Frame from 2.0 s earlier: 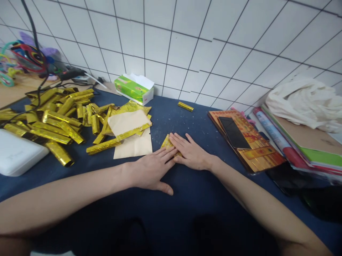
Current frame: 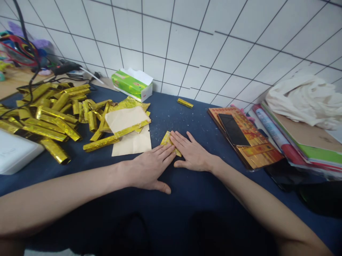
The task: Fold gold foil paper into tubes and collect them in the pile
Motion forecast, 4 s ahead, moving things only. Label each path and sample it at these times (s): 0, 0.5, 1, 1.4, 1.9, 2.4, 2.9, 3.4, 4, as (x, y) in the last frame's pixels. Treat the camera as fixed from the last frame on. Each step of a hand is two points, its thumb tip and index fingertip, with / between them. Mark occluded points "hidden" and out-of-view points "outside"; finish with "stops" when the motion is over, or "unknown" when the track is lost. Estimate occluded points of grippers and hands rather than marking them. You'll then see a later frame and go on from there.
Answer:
left hand: (171, 194)/(177, 154) (171, 196)/(177, 155) (169, 187)/(177, 151) (169, 192)/(177, 152) (169, 191)/(176, 153) (169, 194)/(177, 154) (167, 194)/(176, 155) (169, 195)/(176, 154) (171, 185)/(176, 154)
right hand: (174, 167)/(169, 136) (170, 163)/(166, 137) (171, 164)/(168, 135) (181, 148)/(176, 127) (174, 154)/(171, 133) (177, 144)/(171, 128) (154, 149)/(149, 131) (160, 124)/(165, 111) (177, 157)/(173, 154)

